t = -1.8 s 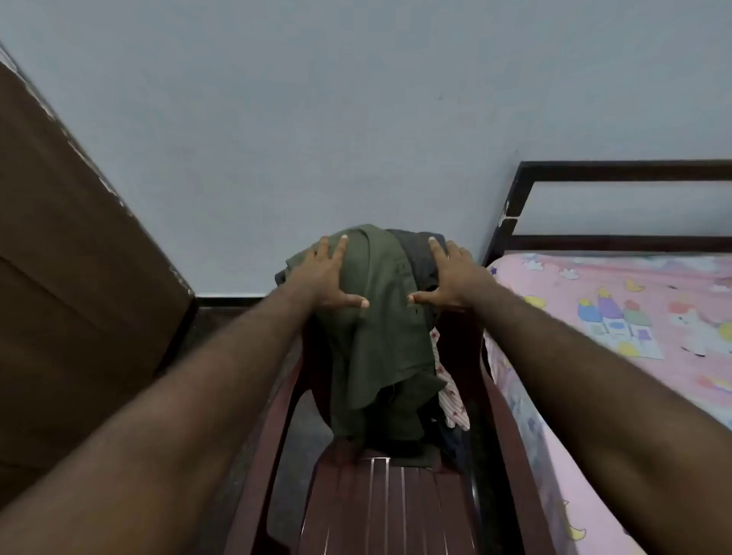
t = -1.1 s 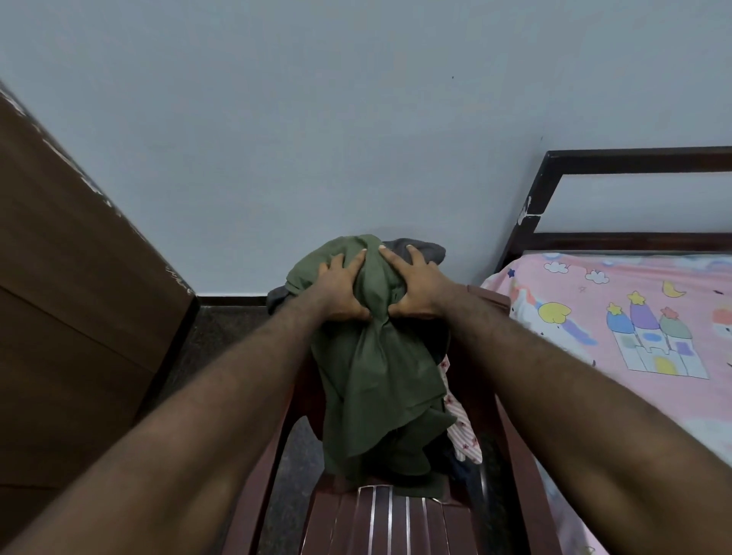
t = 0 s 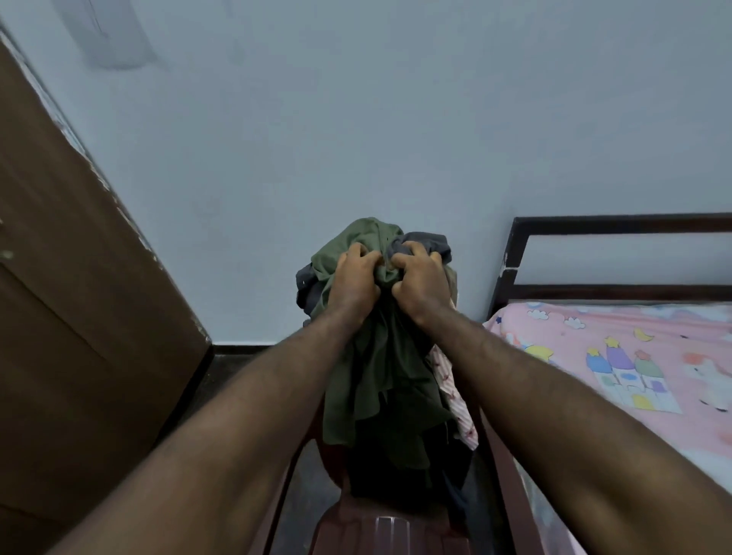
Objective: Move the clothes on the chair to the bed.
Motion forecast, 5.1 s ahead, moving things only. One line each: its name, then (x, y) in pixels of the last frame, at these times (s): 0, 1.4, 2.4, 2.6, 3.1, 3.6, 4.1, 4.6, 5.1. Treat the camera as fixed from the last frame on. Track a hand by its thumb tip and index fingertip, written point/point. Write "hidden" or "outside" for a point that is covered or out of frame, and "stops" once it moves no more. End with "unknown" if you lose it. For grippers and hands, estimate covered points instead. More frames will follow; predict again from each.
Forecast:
blue striped and black clothes: (417, 486) (417, 486) (417, 486) (417, 486) (417, 486) (417, 486) (417, 486) (367, 376) (389, 361)

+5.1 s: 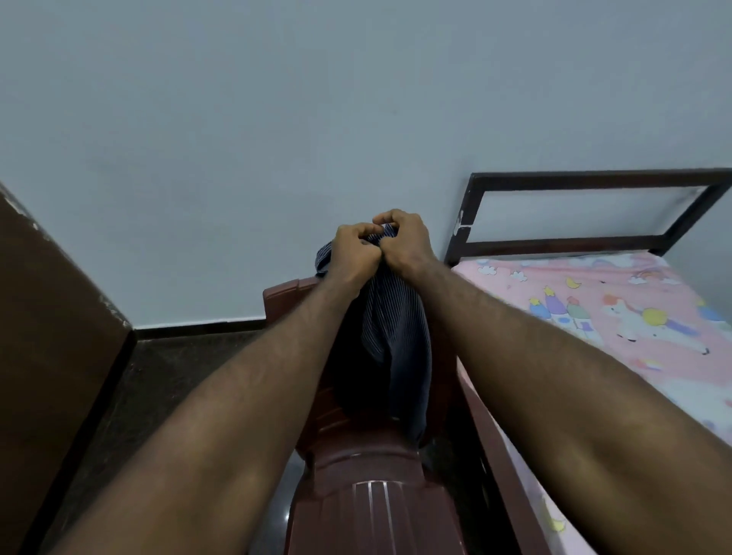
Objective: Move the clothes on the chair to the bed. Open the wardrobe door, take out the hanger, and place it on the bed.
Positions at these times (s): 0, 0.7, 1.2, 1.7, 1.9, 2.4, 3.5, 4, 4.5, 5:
blue striped and black clothes: (383, 326) outside hidden hidden hidden hidden hidden hidden hidden hidden
left hand: (372, 256)/(388, 236) outside unknown
right hand: (382, 244)/(373, 226) outside unknown

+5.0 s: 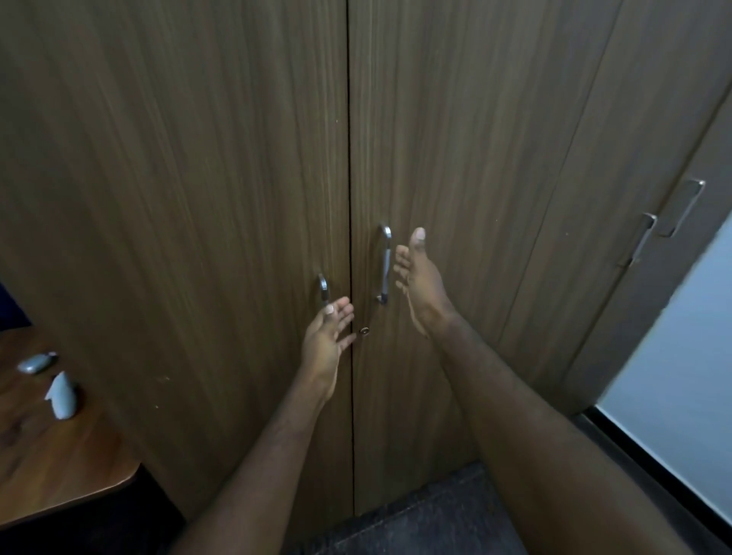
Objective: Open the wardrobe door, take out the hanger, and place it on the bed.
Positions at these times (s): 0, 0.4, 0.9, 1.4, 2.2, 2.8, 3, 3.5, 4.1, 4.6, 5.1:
right wooden wardrobe door: (452, 229) (463, 227) (522, 274) (641, 266) (670, 263) (648, 272) (517, 310) (517, 310) (517, 310) hidden hidden
left wooden wardrobe door: (206, 240) (206, 240) (206, 240) (206, 240) (206, 240) (206, 240) (206, 240) (205, 253) (222, 278) (172, 319) (29, 396)
left hand: (330, 307)/(347, 301) (331, 282)/(345, 277) (405, 324)/(424, 319) (570, 380)/(588, 380) (726, 406)/(725, 343) (561, 332)/(564, 339) (410, 298)/(430, 313) (290, 320)/(294, 302) (338, 322)/(342, 326) outside/(332, 515) outside
right hand: (416, 235)/(394, 248) (447, 247)/(399, 263) (565, 290)/(492, 300) (610, 359)/(606, 287) outside outside/(729, 323) (504, 338)/(511, 321) (370, 220)/(358, 219) (391, 198)/(330, 221) (381, 292)/(236, 335) (211, 521)/(37, 490)

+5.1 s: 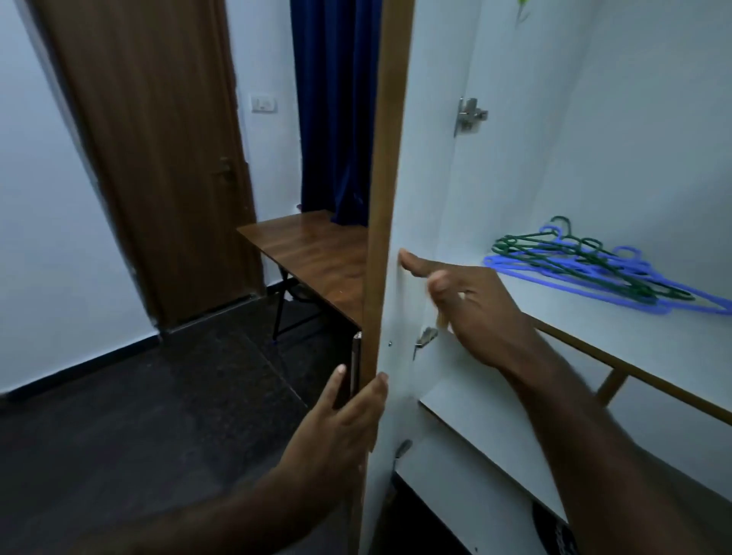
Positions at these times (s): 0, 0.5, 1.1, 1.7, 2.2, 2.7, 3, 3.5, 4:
left wooden wardrobe door: (406, 252) (357, 240) (364, 241) (458, 253) stops
bunch of blue and green hangers: (589, 269) (589, 269) (589, 269) (589, 269) (589, 269) (592, 201) (594, 200) (601, 198) (602, 187)
left hand: (374, 446)/(394, 393) (305, 362)/(279, 315) (315, 354)/(279, 319) (491, 296)/(466, 277) (539, 280)/(529, 282) (526, 283)/(527, 274) (536, 271)/(531, 267) (540, 268)/(537, 262) (534, 275)/(533, 258)
right hand: (429, 267)/(398, 252) (334, 259)/(293, 217) (339, 264)/(301, 226) (513, 274)/(506, 250) (576, 278)/(583, 266) (600, 262)/(599, 266) (589, 276)/(592, 274) (575, 278)/(588, 276) (599, 261)/(604, 263)

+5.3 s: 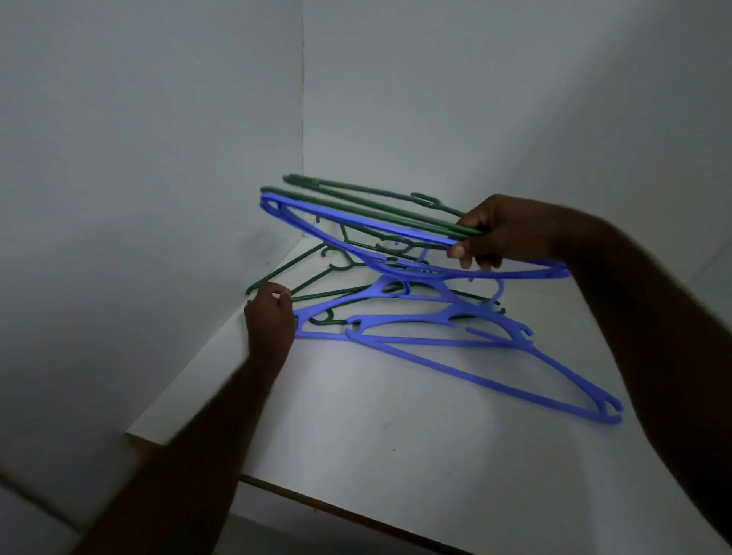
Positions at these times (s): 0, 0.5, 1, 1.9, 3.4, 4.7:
bunch of blue and green hangers: (406, 246) (396, 272) (399, 286) (399, 256) (377, 278) (401, 336)
left hand: (277, 296)/(285, 297) (266, 292)/(266, 292) (414, 401)/(415, 370) (325, 412)/(317, 404) (274, 309)/(279, 317) (279, 334)/(285, 323)
right hand: (451, 251)/(458, 261) (447, 277)/(450, 288) (445, 302)/(445, 309) (448, 234)/(456, 246) (449, 258)/(453, 268) (409, 380)/(408, 374)

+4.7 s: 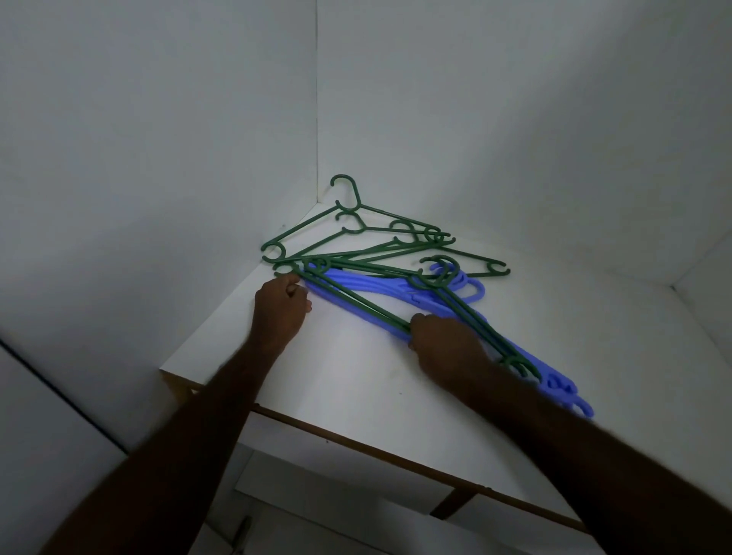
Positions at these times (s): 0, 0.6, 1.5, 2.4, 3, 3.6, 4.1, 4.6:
bunch of blue and green hangers: (412, 298) (430, 214) (371, 244) (383, 252) (393, 299) (453, 518) outside hidden
left hand: (295, 290)/(301, 281) (300, 285)/(303, 277) (353, 306)/(344, 293) (348, 297)/(336, 298) (336, 332)/(333, 324) (386, 542)/(422, 509) outside unknown
right hand: (417, 335)/(417, 329) (481, 238)/(493, 231) (381, 266)/(380, 252) (387, 281)/(396, 270) (396, 339)/(404, 323) outside/(437, 541) outside unknown

